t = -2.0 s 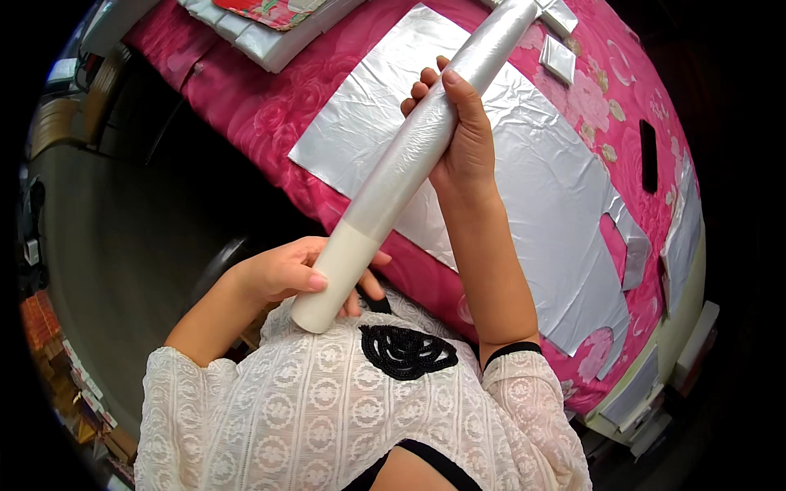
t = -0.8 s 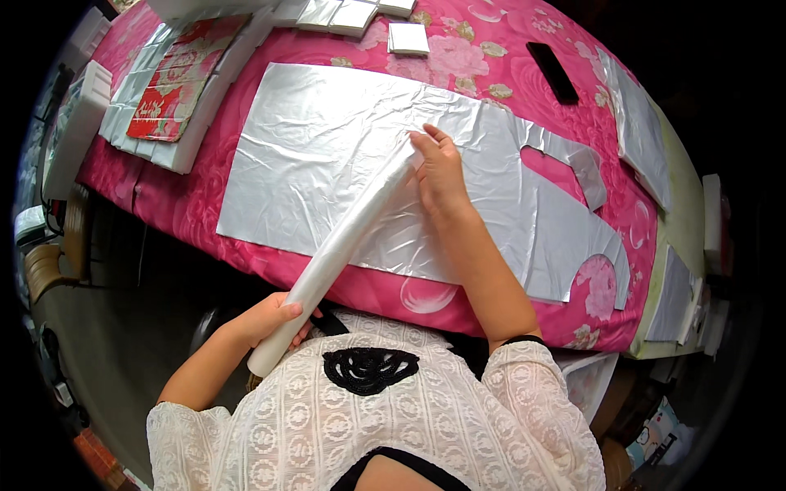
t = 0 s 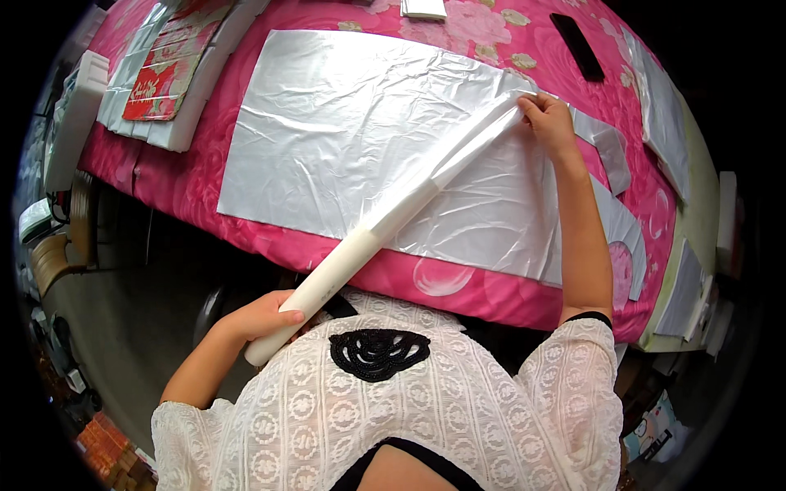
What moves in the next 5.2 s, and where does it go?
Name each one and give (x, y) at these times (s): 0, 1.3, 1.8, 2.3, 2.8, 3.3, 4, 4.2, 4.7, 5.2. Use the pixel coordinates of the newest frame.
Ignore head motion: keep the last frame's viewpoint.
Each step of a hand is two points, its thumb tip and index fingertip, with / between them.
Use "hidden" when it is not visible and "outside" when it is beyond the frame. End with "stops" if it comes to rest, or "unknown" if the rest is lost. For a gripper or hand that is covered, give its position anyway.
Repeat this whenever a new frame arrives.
white roller tube: (344, 260) (415, 195) (537, 118) (417, 127) (413, 108) stops
thin white plastic apron: (445, 166) (429, 158) (433, 171) (424, 184) (417, 198) (417, 215) (427, 157) (427, 163) (425, 165) (425, 206)
left hand: (307, 318)/(316, 309) (409, 311)/(429, 248) (411, 307)/(431, 247) (413, 306)/(436, 256) (377, 295)/(401, 279) (385, 279)/(409, 254) (413, 216)/(412, 154) (420, 243)/(420, 182) (403, 211)/(414, 185) (404, 250)/(412, 234)
right hand: (518, 100)/(515, 102) (447, 206)/(443, 167) (547, 143)/(555, 118) (444, 139)/(429, 112) (448, 154)/(425, 121) (433, 227)/(413, 203) (438, 174)/(441, 185) (437, 185)/(445, 177) (443, 192)/(435, 156) (444, 224)/(435, 212)

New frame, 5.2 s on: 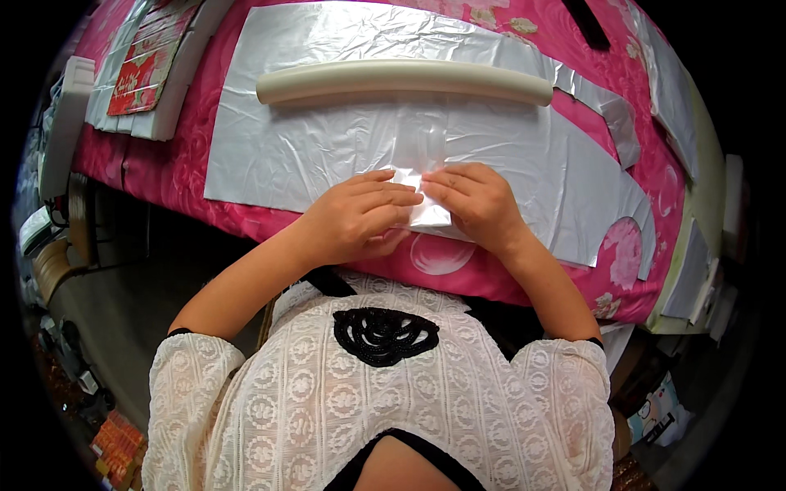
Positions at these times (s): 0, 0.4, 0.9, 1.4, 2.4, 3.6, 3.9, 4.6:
white roller tube: (404, 76) (404, 76) (404, 76) (404, 76) (404, 76) (393, 92) (428, 133) (515, 188)
thin white plastic apron: (421, 178) (417, 210) (417, 159) (422, 161) hidden outside stops
thin white plastic apron: (377, 133) (377, 133) (377, 133) (377, 133) (377, 133) (377, 133) (377, 133) (523, 170)
left hand: (400, 227)/(407, 209) (379, 226)/(405, 207) (395, 167)/(377, 121) (450, 208)/(432, 128) (303, 262)/(320, 262) (310, 234)/(314, 198) (394, 202)/(390, 131) (502, 230)/(531, 168)
right hand: (443, 198)/(431, 185) (441, 223)/(431, 207) (436, 162)/(439, 181) (434, 162)/(441, 184) (292, 258)/(290, 191) (471, 62)/(480, 52) (483, 192)/(486, 176) (642, 225)/(644, 225)

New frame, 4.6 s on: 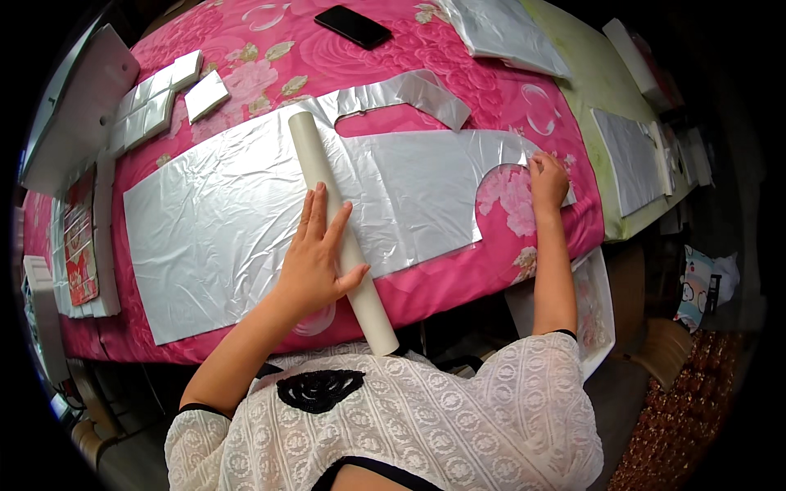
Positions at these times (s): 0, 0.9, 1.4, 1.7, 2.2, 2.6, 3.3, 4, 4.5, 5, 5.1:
white roller tube: (336, 231) (319, 236) (319, 236) (319, 236) (324, 236) (345, 230) (348, 229) (343, 220) stops
thin white plastic apron: (362, 203) (287, 218) (315, 208) (304, 211) (267, 220) (268, 221) (260, 225) (263, 220) (269, 227) (270, 223) (266, 222)
left hand: (361, 267)/(349, 202) (293, 278)/(292, 272) (271, 261)/(268, 270) (258, 259)/(257, 267) (161, 268)/(160, 263) (167, 270)/(166, 262) (336, 248)/(322, 192) (339, 251)/(321, 198) unknown
right hand: (533, 160)/(536, 158) (306, 303)/(301, 277) (524, 171)/(522, 171) (465, 250)/(475, 243) (365, 331)/(387, 323) (382, 325)/(403, 319) (379, 328)/(403, 322) (333, 99)/(327, 110) (495, 64)/(485, 60) (539, 66)/(539, 64) (550, 54)/(549, 52)

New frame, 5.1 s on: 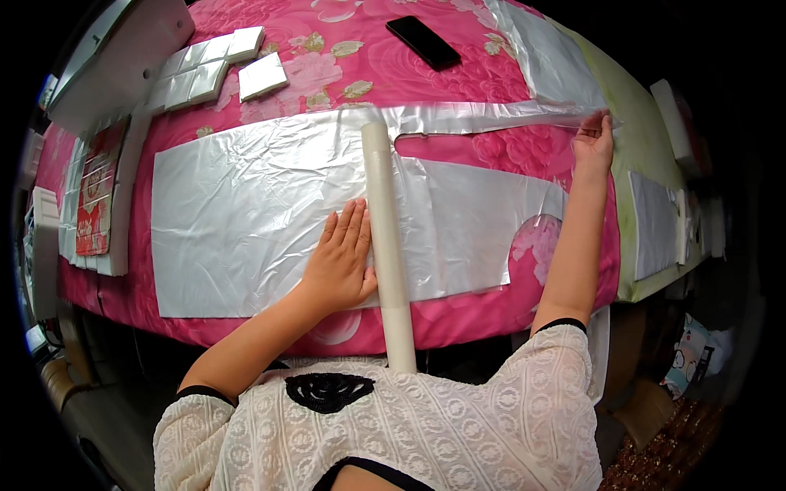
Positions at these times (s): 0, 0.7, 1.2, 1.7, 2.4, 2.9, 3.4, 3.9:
white roller tube: (388, 244) (388, 244) (391, 246) (337, 262) (181, 274) (158, 305) (194, 287) (227, 247)
thin white plastic apron: (292, 215) (275, 209) (282, 210) (257, 220) (201, 228) (190, 250) (224, 217) (250, 196)
left hand: (368, 267)/(363, 212) (382, 263)/(378, 210) (384, 264)/(375, 210) (226, 254)/(219, 219) (202, 352)/(181, 331) (184, 390)/(220, 345) (214, 368)/(246, 345) (224, 319)/(241, 301)
right hand: (603, 113)/(603, 110) (145, 338)/(121, 295) (401, 266)/(389, 229) (312, 301)/(294, 262) (187, 293)/(164, 268) (120, 266)/(139, 223) (171, 262)/(185, 231) (205, 263)/(220, 237)

